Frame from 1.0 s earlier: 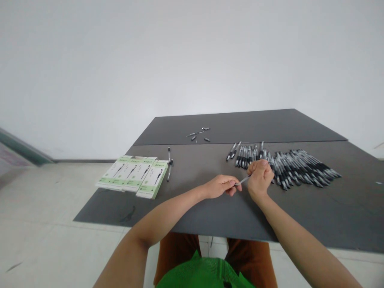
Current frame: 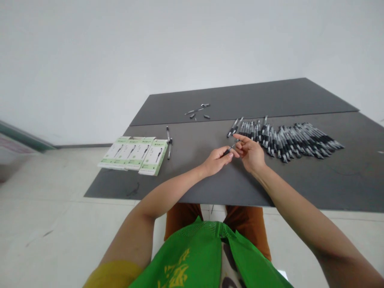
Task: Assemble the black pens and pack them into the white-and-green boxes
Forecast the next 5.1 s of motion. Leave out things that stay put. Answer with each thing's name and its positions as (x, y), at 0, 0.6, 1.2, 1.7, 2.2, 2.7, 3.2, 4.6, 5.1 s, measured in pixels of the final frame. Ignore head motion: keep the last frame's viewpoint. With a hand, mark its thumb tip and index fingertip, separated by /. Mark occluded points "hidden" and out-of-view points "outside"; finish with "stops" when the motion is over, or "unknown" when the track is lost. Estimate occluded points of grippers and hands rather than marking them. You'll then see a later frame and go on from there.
black pen with clear barrel: (230, 149) (230, 155) (215, 147) (212, 153) (213, 155) (221, 155) stops
left hand: (236, 154)/(238, 158) (239, 156)/(239, 153) (230, 147)/(231, 150) (228, 153)/(226, 154) (228, 154)/(219, 156) (229, 154)/(225, 157) (229, 152)/(225, 157) (229, 151)/(225, 158) (228, 154)/(225, 160)
right hand: (241, 145)/(236, 136) (247, 137)/(235, 143) (227, 147)/(228, 152) (226, 148)/(226, 156) (234, 142)/(233, 150) (239, 139)/(238, 146) (234, 142)/(235, 147) (236, 142)/(234, 146) (237, 141)/(235, 146)

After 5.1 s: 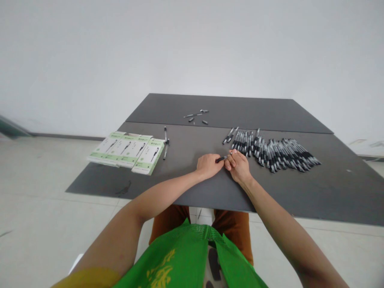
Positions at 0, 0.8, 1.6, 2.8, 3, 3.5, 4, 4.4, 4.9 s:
black pen with clear barrel: (217, 162) (213, 158) (216, 158) (217, 160) (217, 160) (219, 159) (212, 148) (210, 152) (219, 156)
left hand: (223, 161)/(219, 166) (222, 158)/(218, 165) (223, 158)/(218, 166) (225, 159)/(219, 165) (225, 160)/(220, 165) (224, 159)/(220, 164) (215, 142)/(217, 146) (218, 147)/(220, 148) (226, 152)/(230, 147)
right hand: (233, 148)/(230, 153) (225, 151)/(225, 157) (238, 146)/(224, 152) (226, 151)/(228, 160) (232, 147)/(228, 156) (225, 150)/(227, 159) (214, 160)/(213, 160) (213, 164)/(210, 161) (218, 160)/(221, 159)

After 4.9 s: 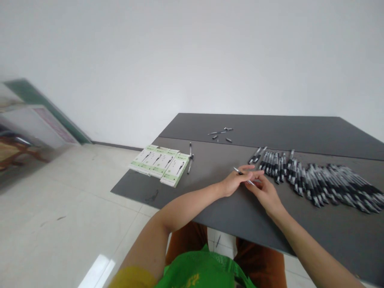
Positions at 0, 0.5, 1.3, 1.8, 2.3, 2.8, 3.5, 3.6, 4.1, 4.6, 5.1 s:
black pen with clear barrel: (245, 177) (248, 171) (274, 184) (276, 175) (267, 179) (266, 180) (255, 180) (256, 180) (259, 179) (251, 150) (259, 152)
black pen cap: (215, 137) (215, 137) (215, 137) (215, 139) (236, 173) (236, 176) (235, 175) (237, 176) hidden hidden hidden
left hand: (253, 174)/(258, 168) (250, 171)/(250, 168) (211, 139)/(213, 135) (215, 140)/(216, 138) (243, 177)/(245, 176) (244, 181)/(246, 180) (242, 180)/(244, 178) (243, 182)/(245, 179) (250, 191)/(249, 177) (237, 169)/(238, 160) (202, 155)/(202, 155)
right hand: (244, 181)/(246, 180) (259, 174)/(256, 172) (272, 166)/(275, 179) (290, 164)/(270, 168) (270, 167)/(255, 177) (269, 169)/(255, 177) (255, 174)/(243, 169) (252, 174)/(240, 172) (254, 174)/(243, 181) (243, 144)/(250, 158) (249, 152)/(250, 154)

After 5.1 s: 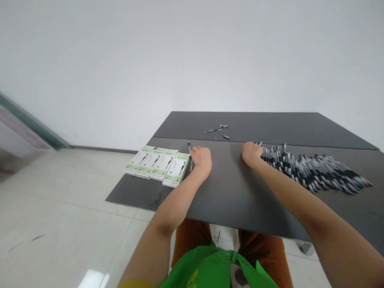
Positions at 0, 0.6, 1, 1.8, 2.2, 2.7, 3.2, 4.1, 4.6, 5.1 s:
black pen with clear barrel: (256, 147) (245, 152) stops
black pen with clear barrel: (191, 165) (196, 165) (199, 165) (237, 160) (253, 163) (242, 166) (245, 162) (242, 165) stops
thin pen ink refill: (211, 131) (211, 131) (211, 131) (211, 131) (211, 131) (212, 131) (215, 141) (223, 163) stops
left hand: (203, 153)/(202, 153) (200, 157)/(201, 159) (211, 156)/(209, 154) (237, 158)/(226, 147) (206, 130)/(208, 127) (210, 132)/(206, 134) (205, 134)/(205, 132) (212, 160)/(214, 164) stops
right hand: (247, 148)/(247, 150) (243, 156)/(246, 157) (229, 171)/(229, 168) (239, 162)/(238, 172) (244, 162)/(246, 168) (238, 165)/(241, 170) (241, 161)/(241, 166) (243, 167)/(243, 168) stops

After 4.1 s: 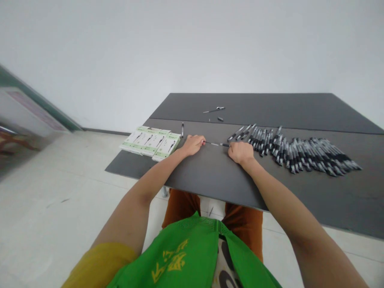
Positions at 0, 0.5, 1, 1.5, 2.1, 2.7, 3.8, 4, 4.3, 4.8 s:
black pen with clear barrel: (230, 146) (230, 147) (229, 147) (227, 148) (220, 151) (231, 143) (233, 143) (234, 143) (235, 144) (234, 146)
small silver pen tip: (209, 120) (209, 120) (209, 120) (209, 120) (209, 120) hidden (221, 136) (223, 137) (224, 138) (226, 140)
left hand: (202, 141)/(204, 145) (203, 140)/(205, 144) (203, 142)/(206, 144) (205, 144)/(208, 144) (223, 152)/(222, 138) (208, 119)/(206, 116) (223, 133)/(223, 136) (224, 133)/(223, 137) (224, 135)/(223, 138) (227, 141)/(225, 139)
right hand: (231, 148)/(233, 150) (231, 148)/(233, 151) (230, 149)/(233, 151) (230, 148)/(232, 150) (221, 153)/(222, 152) (233, 146)/(231, 150) (235, 144)/(235, 147) (235, 145)/(236, 148) (236, 146)/(237, 149) (237, 147)/(238, 150)

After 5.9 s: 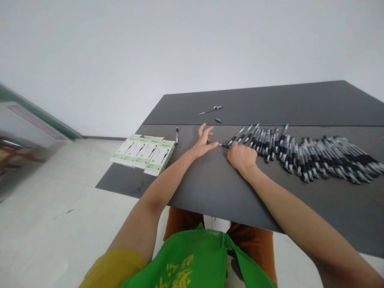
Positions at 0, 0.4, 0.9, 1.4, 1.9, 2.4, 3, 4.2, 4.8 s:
black pen with clear barrel: (229, 147) (230, 148) (229, 149) (229, 149) (232, 151) (232, 145) (246, 141) (249, 142) (240, 143)
black pen cap: (218, 121) (218, 121) (218, 121) (218, 121) (218, 121) (218, 121) (218, 121) (224, 149) (224, 150)
left hand: (220, 145)/(218, 134) (222, 149)/(220, 138) (221, 145)/(221, 147) (221, 146)/(221, 150) (223, 147)/(223, 150) (221, 144)/(221, 148) (210, 134)/(214, 132) (225, 145)/(225, 153) (226, 148)/(225, 155)
right hand: (233, 149)/(235, 150) (234, 149)/(235, 150) (234, 150)/(235, 150) (234, 150)/(236, 150) (233, 154)/(235, 154) (238, 138)/(236, 141) (237, 139)/(237, 144) (246, 136)/(243, 142) (233, 142)/(235, 145)

